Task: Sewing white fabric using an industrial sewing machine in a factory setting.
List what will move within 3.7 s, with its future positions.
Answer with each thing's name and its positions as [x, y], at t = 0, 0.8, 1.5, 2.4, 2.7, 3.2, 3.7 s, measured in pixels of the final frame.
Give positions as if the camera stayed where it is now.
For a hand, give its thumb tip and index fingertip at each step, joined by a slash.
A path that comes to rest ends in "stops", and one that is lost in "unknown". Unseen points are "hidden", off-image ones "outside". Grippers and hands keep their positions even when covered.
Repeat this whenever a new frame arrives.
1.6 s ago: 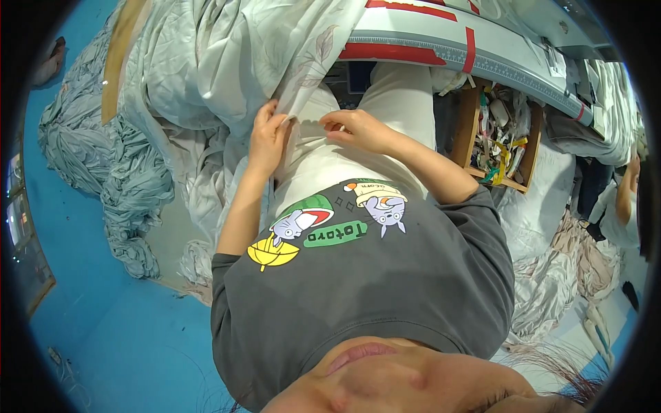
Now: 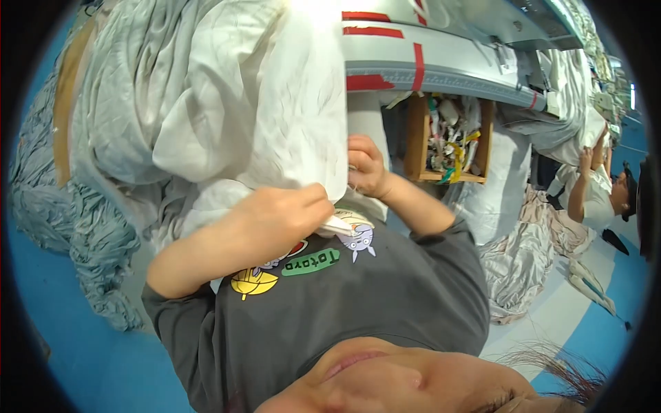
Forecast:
large white and beige fabric sheet: [248, 114] [264, 65] [256, 33] [236, 25] [175, 72] [177, 221] [212, 191]
left hand: [301, 226]/[306, 216] [211, 24]/[218, 11] outside outside unknown
right hand: [334, 174]/[329, 169] [346, 161]/[344, 159] [335, 102]/[336, 100] [324, 39]/[317, 28] [324, 48]/[318, 40] [289, 131]/[280, 124] [315, 176]/[312, 170]

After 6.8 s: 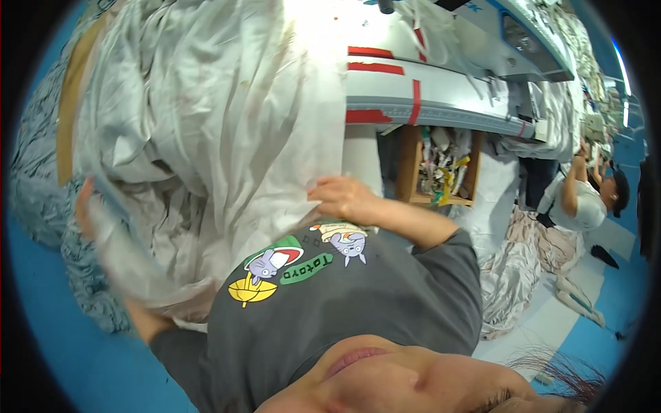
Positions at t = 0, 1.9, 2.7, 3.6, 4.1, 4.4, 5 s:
large white and beige fabric sheet: [232, 124] [174, 122] [235, 130] [263, 54] [196, 123] [162, 158] [164, 177]
right hand: [328, 207]/[324, 201] [207, 221]/[193, 212] [330, 207]/[324, 204] [347, 151]/[338, 144] [281, 211]/[267, 201] [216, 278]/[205, 279] [238, 186]/[229, 185]

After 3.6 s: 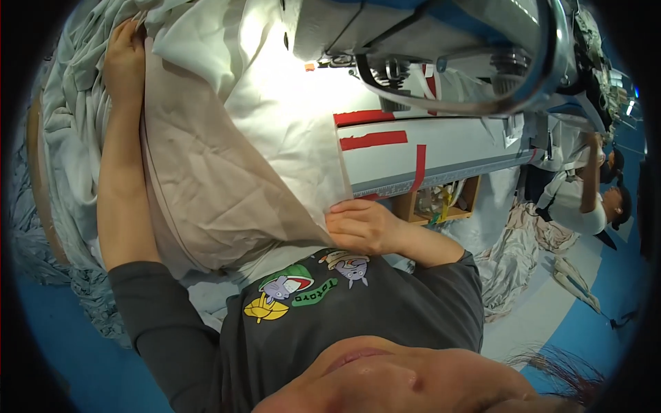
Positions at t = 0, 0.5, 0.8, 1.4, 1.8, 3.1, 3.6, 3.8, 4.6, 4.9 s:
large white and beige fabric sheet: [227, 145] [180, 198] [167, 291] [186, 338] [206, 305] [241, 123] [215, 169] [221, 233] [284, 337] [254, 247]
left hand: [134, 30]/[137, 16] outside outside outside outside [180, 37]/[184, 24] [128, 57]/[125, 42] [174, 326]/[178, 314] [326, 364]/[328, 367] [313, 284]/[312, 268]
right hand: [340, 238]/[331, 234] [286, 330]/[275, 333] [245, 364]/[237, 367] [248, 331]/[244, 344] [295, 310]/[287, 306] [324, 213]/[324, 202] [311, 195]/[312, 139] [309, 163]/[306, 119] [342, 355]/[336, 357] [341, 302]/[338, 303]

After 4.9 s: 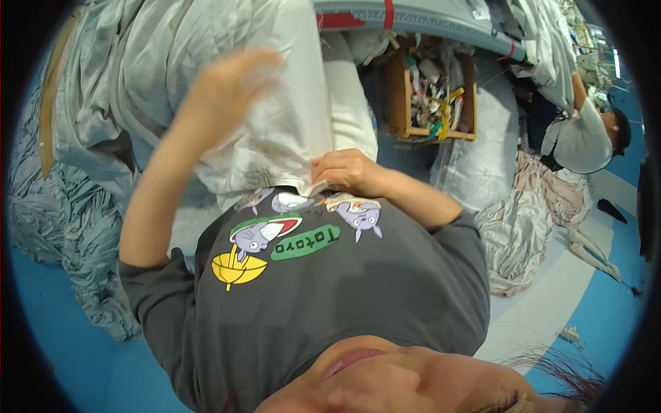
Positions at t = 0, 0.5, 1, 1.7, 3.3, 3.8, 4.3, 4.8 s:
large white and beige fabric sheet: [217, 83] [233, 39] [227, 11] [216, 6] outside outside outside outside
left hand: [274, 83]/[274, 61] outside outside outside unknown
right hand: [325, 184]/[322, 181] [318, 161]/[318, 161] [320, 116]/[315, 109] [315, 85]/[309, 83] [309, 41]/[299, 33] [307, 30]/[295, 23] [306, 32]/[296, 24] [279, 22]/[274, 16]

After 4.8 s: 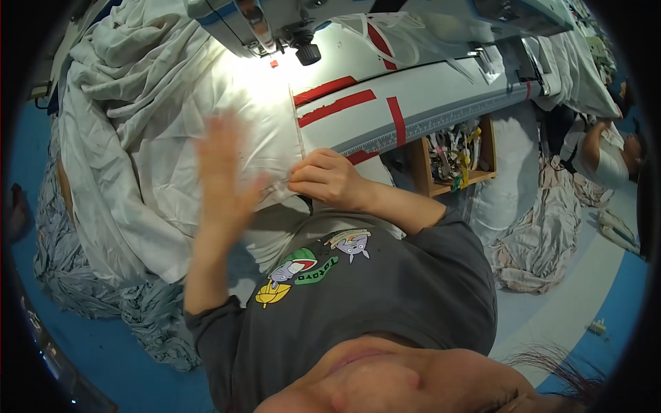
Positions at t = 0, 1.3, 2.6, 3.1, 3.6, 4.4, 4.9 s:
large white and beige fabric sheet: [165, 139] [182, 156] stops
small white label: hidden hidden [316, 170] [316, 188] [305, 191] [302, 199] [299, 197]
left hand: [250, 166]/[226, 121] [331, 181]/[352, 146] [321, 186]/[337, 185] [314, 209]/[306, 179] [300, 202]/[297, 187] [302, 206]/[296, 195] [299, 198]/[292, 194]
right hand: [301, 189]/[294, 187] [460, 266]/[454, 251] [346, 191]/[347, 172] [322, 193]/[314, 185] [315, 192]/[315, 185] [314, 199]/[314, 185] [309, 194]/[312, 187]

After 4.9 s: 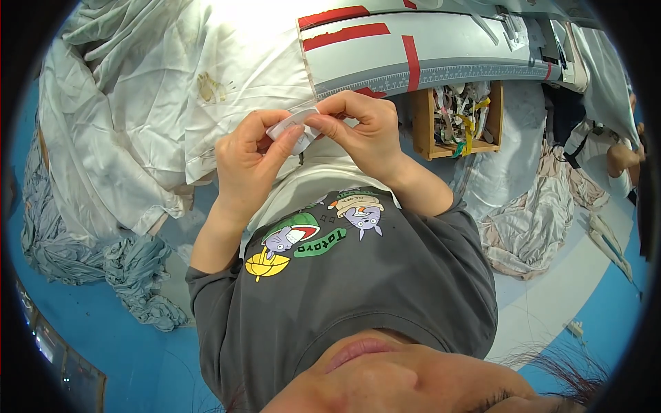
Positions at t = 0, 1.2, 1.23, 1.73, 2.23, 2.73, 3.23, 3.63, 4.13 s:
large white and beige fabric sheet: [165, 98] [165, 98] [165, 98] [176, 77] [180, 78] [187, 69] [164, 93] [170, 147] [151, 168]
small white label: [295, 125] [272, 8] [272, 8] hidden hidden hidden hidden hidden hidden
left hand: [295, 126]/[287, 122] outside/[258, 8] outside/[258, 7] [251, 29]/[258, 5] [255, 32]/[260, 12] [262, 20]/[263, 7] [230, 60]/[230, 31] [225, 202]/[183, 202] [151, 232]/[144, 233]
right hand: [308, 121]/[313, 114] [305, 25]/[289, 16] [305, 23]/[289, 15] [319, 20]/[303, 10] [307, 19]/[283, 4] [317, 13]/outside [311, 14]/[295, 4] [231, 189]/[200, 189] [393, 153]/[389, 129]

